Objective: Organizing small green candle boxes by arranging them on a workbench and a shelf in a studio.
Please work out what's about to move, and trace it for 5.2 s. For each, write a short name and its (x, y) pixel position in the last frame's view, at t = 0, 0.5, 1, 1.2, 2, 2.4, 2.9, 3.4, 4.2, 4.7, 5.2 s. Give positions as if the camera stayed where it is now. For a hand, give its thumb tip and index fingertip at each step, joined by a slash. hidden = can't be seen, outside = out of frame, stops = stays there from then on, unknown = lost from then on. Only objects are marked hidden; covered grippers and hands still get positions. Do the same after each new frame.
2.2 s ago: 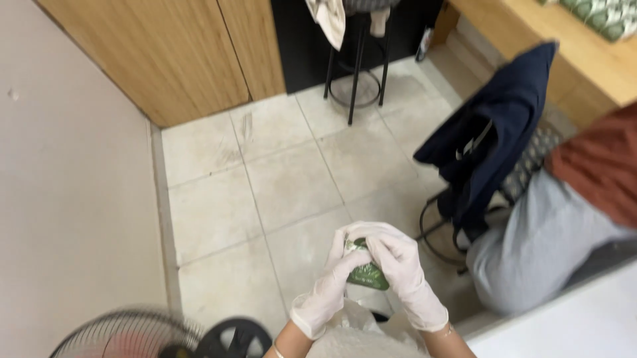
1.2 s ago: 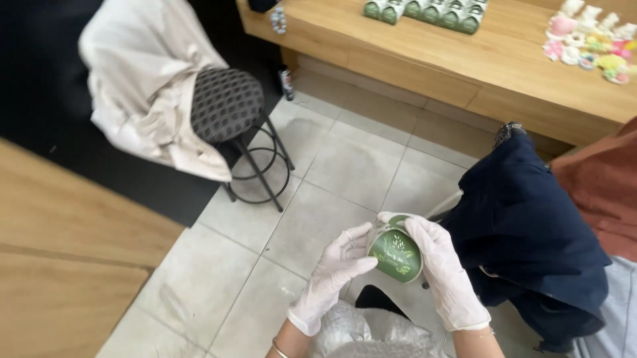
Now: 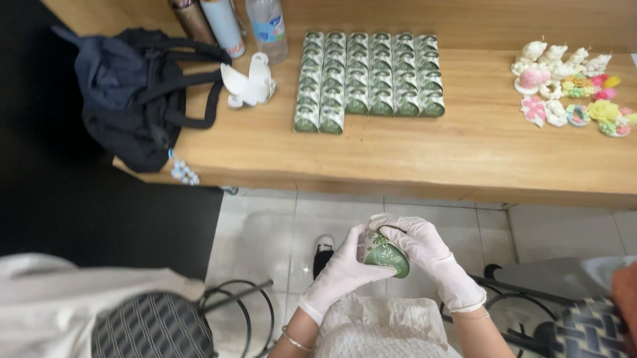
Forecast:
green leaf-patterned candle box: (384, 253) (361, 144) (360, 125) (355, 124) (354, 123) (355, 128) (355, 113) (355, 113) hidden hidden hidden
left hand: (394, 273)/(373, 223) (353, 156)/(341, 109) (332, 121)/(333, 93) (333, 123)/(336, 97) (325, 124)/(330, 110) (330, 128)/(330, 105) (326, 131)/(312, 106) (310, 143)/(285, 128) outside outside outside
right hand: (385, 231)/(376, 228) (363, 144)/(360, 134) (367, 113)/(372, 109) (361, 115)/(368, 110) (354, 123)/(358, 115) (356, 125)/(366, 119) (362, 133)/(363, 121) (310, 135)/(297, 124) (259, 355)/outside outside outside

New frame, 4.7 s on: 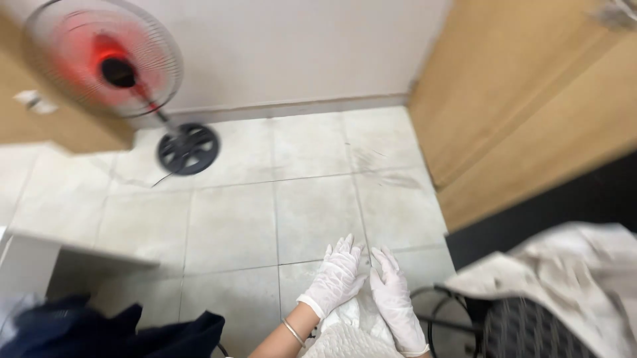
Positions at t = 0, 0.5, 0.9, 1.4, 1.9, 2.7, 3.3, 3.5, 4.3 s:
left hand: (364, 277)/(360, 244) (320, 204)/(297, 187) (242, 202)/(210, 190) (123, 173)/(74, 171) (13, 134)/outside outside outside outside outside
right hand: (373, 271)/(374, 252) (329, 186)/(321, 168) (250, 182)/(235, 168) (135, 156)/(117, 142) (15, 113)/outside outside outside outside outside

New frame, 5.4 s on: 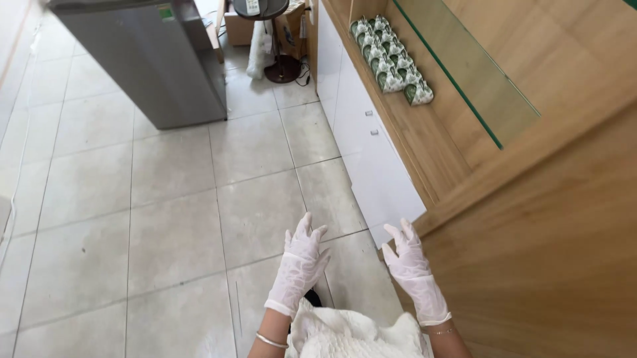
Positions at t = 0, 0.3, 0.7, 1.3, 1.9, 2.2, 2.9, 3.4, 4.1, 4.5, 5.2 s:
green leaf-patterned candle box: (419, 93) (419, 93) (419, 93) (416, 93) (401, 86) (375, 64) (373, 36) (379, 56) (368, 30) (367, 35) (363, 61)
left hand: (327, 253)/(323, 226) (329, 171)/(330, 146) (338, 99)/(342, 79) (344, 59)/(353, 44) (349, 47)/(369, 30) (350, 45)/(390, 8) (367, 24)/(383, 18) outside (338, 8)/(374, 11) (349, 24)/(369, 26) (352, 39)/(372, 42)
right hand: (383, 247)/(386, 226) (371, 180)/(379, 161) (408, 108)/(422, 101) (421, 82)/(430, 78) (409, 73)/(412, 72) (389, 45)/(392, 44) outside/(389, 21) (369, 29)/(390, 50) (340, 15)/(361, 15) (334, 18)/(346, 5) (353, 37)/(379, 52)

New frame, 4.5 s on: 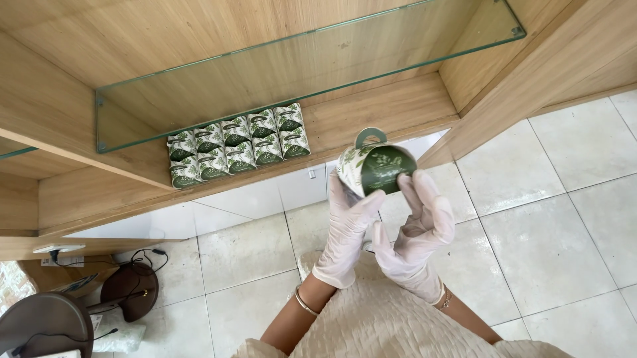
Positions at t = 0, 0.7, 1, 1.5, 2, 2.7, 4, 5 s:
green leaf-patterned candle box: (376, 167) (380, 177) (379, 177) (439, 188) (496, 218) outside outside outside
left hand: (383, 195)/(358, 161) (375, 191)/(352, 160) (375, 191)/(353, 160) (396, 203)/(375, 160) (484, 223)/(481, 188) outside outside outside
right hand: (376, 220)/(439, 198) (394, 189)/(408, 152) (393, 190)/(410, 153) (449, 201)/(473, 175) (492, 239)/(518, 220) outside outside outside

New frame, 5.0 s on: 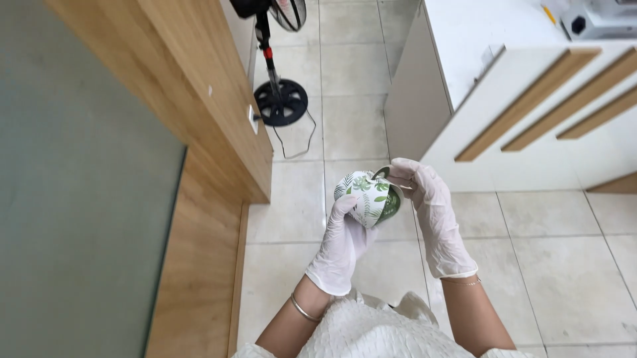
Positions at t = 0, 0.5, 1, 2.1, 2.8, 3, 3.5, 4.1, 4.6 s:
green leaf-patterned candle box: (368, 199) (385, 58) outside outside outside outside outside outside outside
left hand: (354, 197)/(365, 177) (366, 45)/(387, 50) outside outside outside outside outside outside outside
right hand: (421, 167)/(396, 163) (399, 29)/(388, 25) outside outside outside outside outside outside outside

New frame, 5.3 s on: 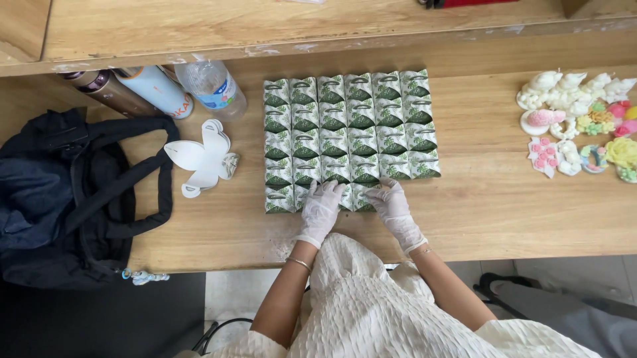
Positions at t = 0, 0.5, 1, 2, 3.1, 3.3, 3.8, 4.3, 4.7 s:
left hand: (337, 206)/(343, 185) (337, 204)/(341, 183) (338, 204)/(344, 182) outside outside outside outside outside outside
right hand: (376, 188)/(380, 178) (367, 188)/(375, 182) (374, 198)/(374, 181) (298, 302)/(267, 285) outside outside outside outside outside

